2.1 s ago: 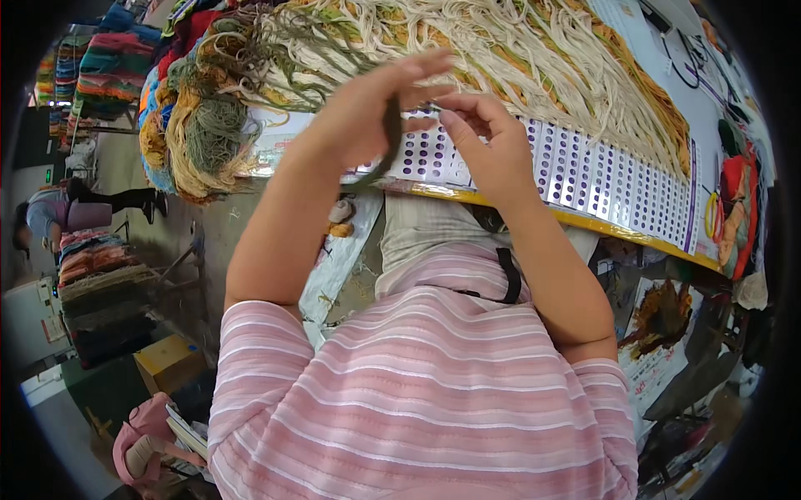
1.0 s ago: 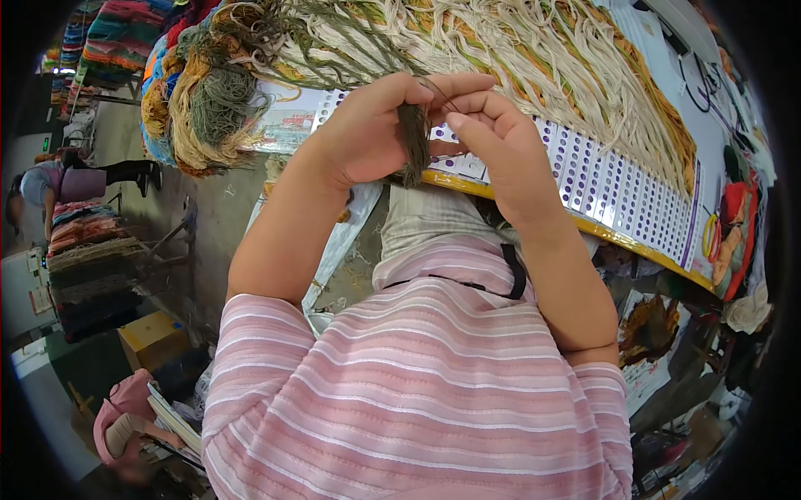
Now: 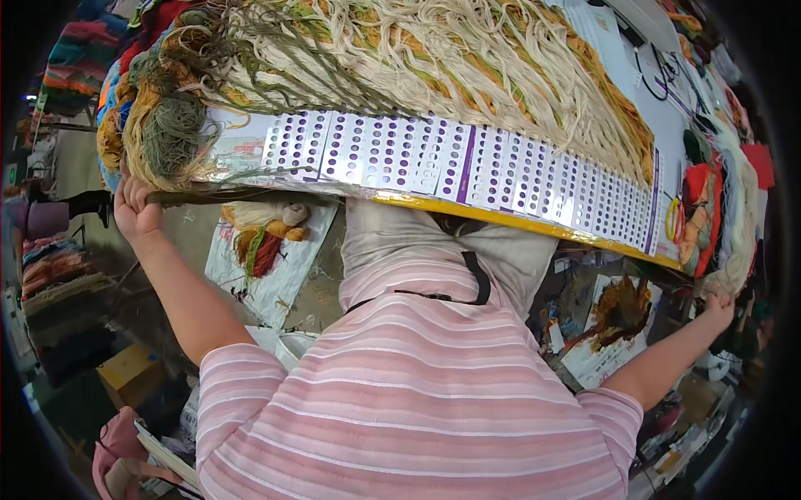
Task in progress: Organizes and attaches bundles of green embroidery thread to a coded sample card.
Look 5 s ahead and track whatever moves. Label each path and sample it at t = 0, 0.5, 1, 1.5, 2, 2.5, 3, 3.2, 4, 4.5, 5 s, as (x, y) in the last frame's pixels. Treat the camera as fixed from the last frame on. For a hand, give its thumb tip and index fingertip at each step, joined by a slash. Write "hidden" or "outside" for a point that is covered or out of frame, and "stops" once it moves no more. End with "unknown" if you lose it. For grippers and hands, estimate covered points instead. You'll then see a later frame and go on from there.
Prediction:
olive green thread bundle: (175, 197) (375, 114) (379, 104) (375, 160) (297, 114) (381, 124) (412, 153) (402, 116) (399, 115) (333, 117) (205, 176)
olive green thread strand: (478, 127) (530, 131) (522, 130) (443, 121) (391, 92) hidden hidden hidden hidden hidden hidden
olive green thread strand: hidden hidden hidden hidden hidden hidden (444, 139) (449, 156) (437, 159) (537, 154) (547, 178)
left hand: (146, 161)/(149, 142) (436, 131)/(438, 125) (444, 124)/(442, 129) (410, 98)/(430, 96) (314, 37)/(312, 37) (409, 64)/(428, 66) (440, 112)/(483, 124) (445, 139)/(468, 129) (435, 150)/(466, 125) (288, 130)/(330, 128) (120, 157)/(135, 111)
right hand: (743, 298)/(745, 285) (464, 124)/(462, 125) (457, 135)/(454, 127) (469, 134)/(472, 132) (473, 134)/(473, 127) (444, 137)/(442, 127) (459, 151)/(454, 154) (462, 156)/(454, 154) (449, 161)/(443, 160) (640, 171)/(629, 167) (728, 258)/(724, 239)

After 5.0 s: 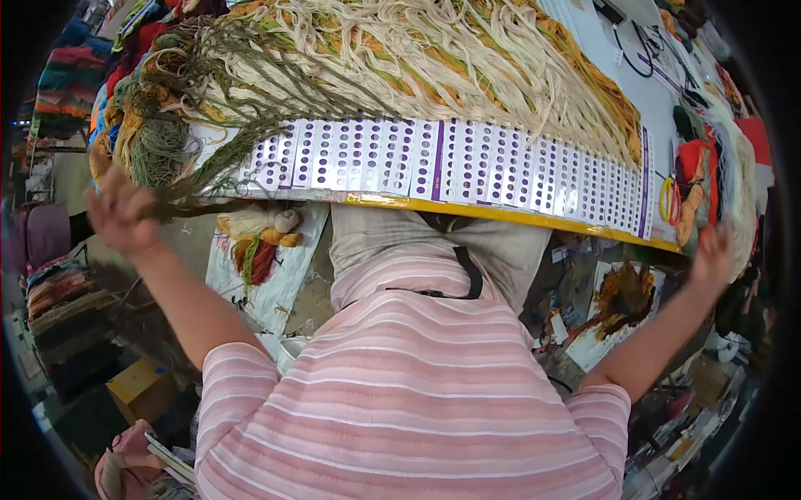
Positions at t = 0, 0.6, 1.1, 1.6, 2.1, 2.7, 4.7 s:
olive green thread bundle: (188, 187) (352, 121) (347, 122) (356, 140) (347, 123) (229, 75) (380, 105)
olive green thread strand: (519, 168) (533, 184) (529, 184) (420, 122) (447, 117) (364, 68) hidden
left hand: (108, 175)/(120, 132) (429, 128)/(426, 132) (433, 125)/(427, 129) (374, 83)/(383, 87) (432, 115)/(433, 116) outside/(245, 2) (418, 143)/(449, 104)
right hand: (728, 244)/(724, 223) (449, 128)/(449, 129) (448, 136)/(443, 128) (456, 129)/(457, 128) (455, 124)/(459, 119) (445, 134)/(447, 123) (430, 158)/(424, 155)

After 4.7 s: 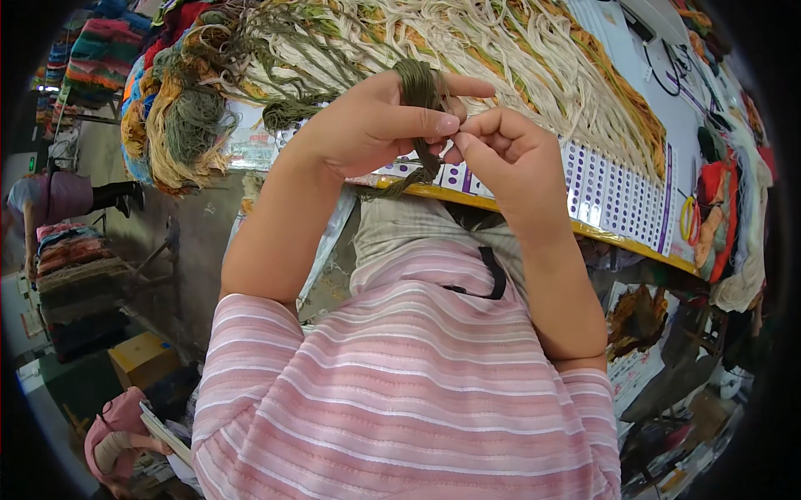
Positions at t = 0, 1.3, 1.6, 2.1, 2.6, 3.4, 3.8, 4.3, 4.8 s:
olive green thread bundle: (418, 87) (252, 120) (394, 95) (399, 93) (418, 112) (348, 40) (346, 83) (345, 67) (459, 145)
olive green thread strand: hidden hidden (571, 169) (565, 166) (487, 122) (433, 46) (435, 85) (431, 68) hidden
left hand: (455, 122)/(481, 93) (247, 18)/(262, 5) (473, 125)/(475, 126) (480, 124)/(477, 128) (451, 83)/(466, 84) outside (289, 23)/(302, 33) outside/(377, 7) (475, 110)/(520, 122)
right hand: (462, 141)/(457, 139) (722, 215)/(719, 204) (499, 125)/(498, 128) (495, 135)/(493, 129) (506, 129)/(508, 129) (495, 132)/(500, 121) (471, 134)/(497, 118) (477, 129)/(498, 115) (489, 151)/(478, 151)

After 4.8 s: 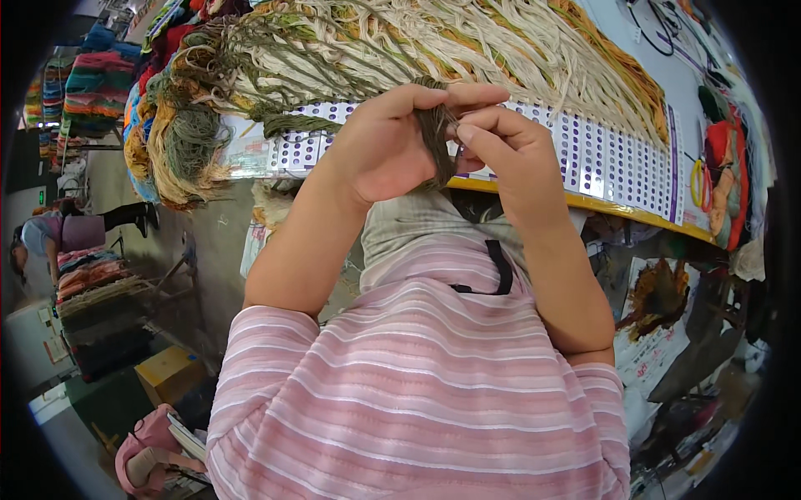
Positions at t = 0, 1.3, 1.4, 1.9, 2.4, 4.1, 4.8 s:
olive green thread bundle: (433, 127) (424, 92) (424, 87) (214, 116) (238, 109) (278, 103) (403, 94)
olive green thread strand: hidden (490, 113) (494, 107) (585, 157) hidden hidden (583, 153)
left hand: (442, 89)/(496, 96) (470, 102)/(490, 83) (459, 78)/(486, 70) (130, 115)/(144, 87) (190, 1)/(196, 2) (228, 27)/(241, 5) (476, 106)/(475, 112)
right hand: (465, 130)/(455, 131) (520, 126)/(502, 139) (523, 121)/(505, 133) (719, 219)/(718, 215) (749, 203)/(747, 189) unknown

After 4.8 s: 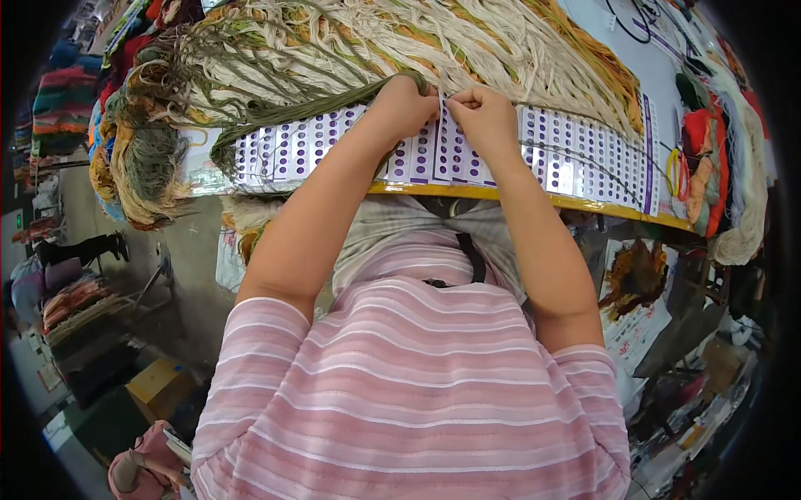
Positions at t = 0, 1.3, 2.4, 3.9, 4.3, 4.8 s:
olive green thread bundle: (357, 96) (286, 73) (391, 125) (320, 67) (372, 78) (392, 72)
olive green thread strand: (551, 149) (388, 77) hidden hidden hidden hidden
olive green thread strand: hidden hidden (440, 97) (486, 104) (558, 160) (462, 105)
left hand: (435, 104)/(434, 111) (279, 22)/(282, 24) (409, 72)/(474, 88) (412, 81)/(418, 74) (457, 104)/(456, 110) (430, 74)/(430, 80)
right hand: (452, 106)/(453, 106) (469, 117)/(465, 104) (441, 120)/(431, 118) (575, 111)/(561, 105) (472, 105)/(473, 105) (482, 117)/(482, 105)

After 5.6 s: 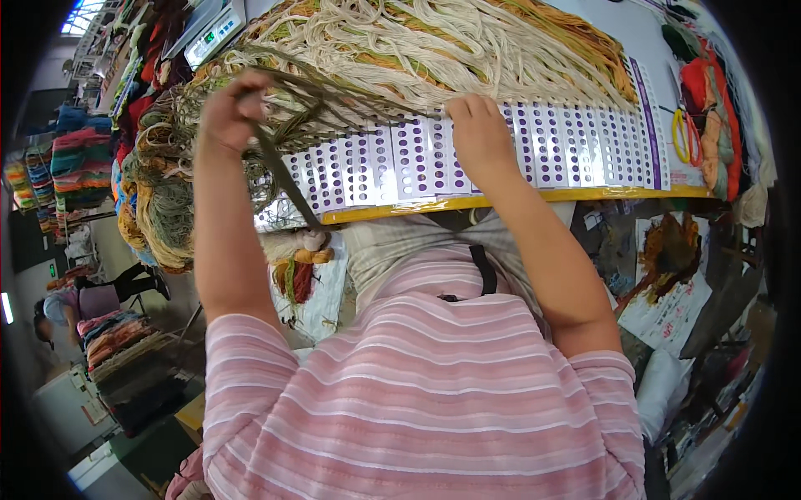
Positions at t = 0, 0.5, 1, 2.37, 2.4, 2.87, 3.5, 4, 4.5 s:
olive green thread bundle: (265, 131) (356, 127) (367, 157) (342, 124) (341, 123) (289, 150) (301, 164) (275, 155) (237, 170)
olive green thread strand: hidden hidden (394, 142) (392, 160) (395, 160) (432, 149) (528, 137) (546, 190) hidden
left hand: (252, 77)/(258, 75) (344, 62)/(386, 63) (364, 109)/(425, 107) (359, 114)/(408, 103) (358, 113)/(409, 104) (260, 171)/(291, 187) (193, 142)/(205, 121) (156, 151)/(162, 132) (155, 107)/(161, 87)
right hand: (460, 123)/(451, 111) (417, 134)/(417, 122) (415, 152)/(406, 156) (412, 181)/(405, 179) (415, 181)/(408, 179) (520, 144)/(505, 149) (606, 141)/(602, 148) (687, 174)/(686, 181) (755, 163)/(748, 157)

